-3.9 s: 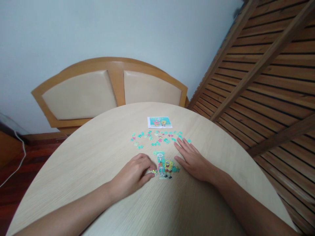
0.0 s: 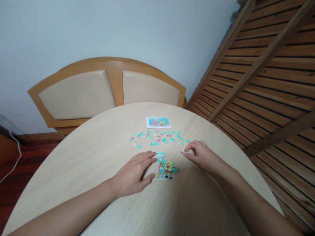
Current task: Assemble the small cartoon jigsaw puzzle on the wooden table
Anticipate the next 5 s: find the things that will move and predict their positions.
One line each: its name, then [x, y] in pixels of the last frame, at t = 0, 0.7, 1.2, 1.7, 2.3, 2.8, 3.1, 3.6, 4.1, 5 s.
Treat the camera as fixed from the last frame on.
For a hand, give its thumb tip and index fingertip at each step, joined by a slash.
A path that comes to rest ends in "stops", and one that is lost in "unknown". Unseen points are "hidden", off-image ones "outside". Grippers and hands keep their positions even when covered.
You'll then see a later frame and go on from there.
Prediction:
pink and teal puzzle piece: [183, 152] [175, 155] [158, 166] stops
pink puzzle piece: [169, 136] [169, 136] [169, 136] [169, 136] [169, 136] [169, 136] [169, 136] [169, 136] [169, 136] [176, 148]
left hand: [152, 176]/[159, 161] [153, 177]/[160, 161] [157, 167]/[160, 162] [156, 164]/[158, 167] [156, 163]/[158, 164] [157, 164]/[159, 163] [157, 167]/[160, 168] [157, 169]/[160, 167] [156, 169]/[160, 161] [151, 168]/[157, 162]
right hand: [184, 153]/[185, 153] [177, 155]/[179, 156] [160, 166]/[157, 165] [163, 167]/[161, 167] [162, 168]/[159, 163] [163, 169]/[160, 166] [163, 168]/[161, 166] [167, 158]/[166, 158] [172, 151]/[172, 140] [177, 148]/[174, 150]

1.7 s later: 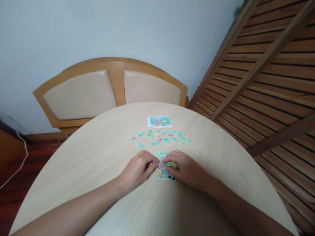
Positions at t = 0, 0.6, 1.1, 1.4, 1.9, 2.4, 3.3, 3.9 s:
pink puzzle piece: [171, 136] [171, 136] [171, 136] [171, 136] [171, 136] [171, 136] [178, 147] [180, 157]
right hand: [165, 167]/[163, 166] [164, 167]/[161, 162] [165, 168]/[162, 165] [165, 168]/[162, 165] [169, 157]/[168, 157] [173, 150]/[174, 139] [179, 147]/[176, 149] [180, 156]/[179, 158]

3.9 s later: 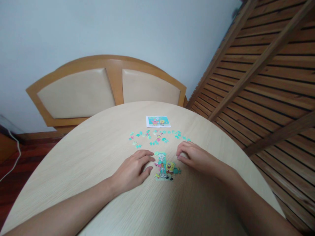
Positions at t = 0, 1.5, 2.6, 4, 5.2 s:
pink puzzle piece: [178, 157] [158, 171] stops
teal puzzle piece with pink tip: [164, 132] [164, 132] [164, 132] [164, 132] [172, 150]
left hand: [150, 167]/[156, 163] [154, 177]/[160, 157] [157, 181]/[160, 155] [156, 172]/[162, 167] [151, 169]/[158, 158]
right hand: [178, 156]/[178, 158] [160, 165]/[151, 150] [164, 170]/[152, 149] [168, 148]/[165, 139] [173, 151]/[172, 154]

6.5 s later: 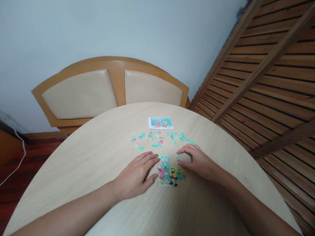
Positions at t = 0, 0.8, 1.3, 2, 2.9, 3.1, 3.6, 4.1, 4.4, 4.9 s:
teal puzzle piece with pink tip: [178, 157] [178, 158] [178, 160] [178, 161] [169, 161] [165, 167] [164, 169] stops
partly assembled cartoon jigsaw puzzle: [170, 172] [170, 172] [170, 172] [170, 172] [174, 177] stops
left hand: [156, 176]/[161, 161] [156, 176]/[162, 161] [156, 176]/[161, 161] [156, 176]/[161, 161] [160, 188]/[168, 183] [160, 187]/[168, 183] stops
right hand: [179, 162]/[177, 155] [178, 162]/[179, 157] [180, 162]/[177, 158] [179, 162]/[178, 161] [171, 160]/[166, 160] [168, 164]/[164, 163] [167, 165]/[163, 164] [166, 165]/[161, 164] [165, 166]/[162, 166] [165, 169]/[165, 165]

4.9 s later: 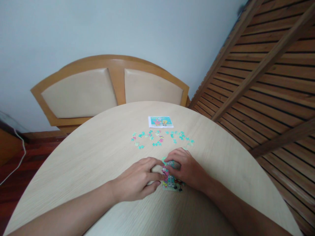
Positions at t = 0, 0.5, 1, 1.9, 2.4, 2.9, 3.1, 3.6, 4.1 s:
pink puzzle piece: [161, 140] [161, 140] [161, 140] hidden hidden [161, 141] [164, 144] [162, 174] [160, 175]
left hand: [159, 183]/[168, 182] [159, 184]/[169, 182] [159, 176]/[167, 167] [161, 140]/[158, 139] [160, 142]/[158, 140] [160, 142]/[161, 139] [162, 143]/[163, 145] [162, 173]/[162, 176] [160, 175]/[159, 178]
right hand: [165, 167]/[165, 163] [172, 164]/[165, 166] [172, 165]/[165, 167] [171, 164]/[164, 165] [170, 164]/[164, 165] [170, 164]/[165, 165] [170, 165]/[165, 165] stops

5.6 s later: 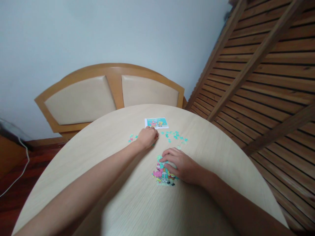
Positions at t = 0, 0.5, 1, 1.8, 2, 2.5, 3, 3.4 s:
pink and green puzzle piece: [157, 136] [159, 139] [154, 169] stops
partly assembled cartoon jigsaw puzzle: [168, 172] [168, 172] [167, 173] [167, 166] stops
left hand: [157, 138]/[157, 138] [157, 141]/[158, 140] [156, 167]/[158, 169] [155, 169]/[157, 172] [155, 168]/[157, 172] [153, 167]/[157, 170] [154, 175]/[158, 172] [155, 176]/[157, 172]
right hand: [165, 165]/[160, 163] [165, 167]/[160, 163] [162, 171]/[160, 163] [161, 173]/[158, 157] stops

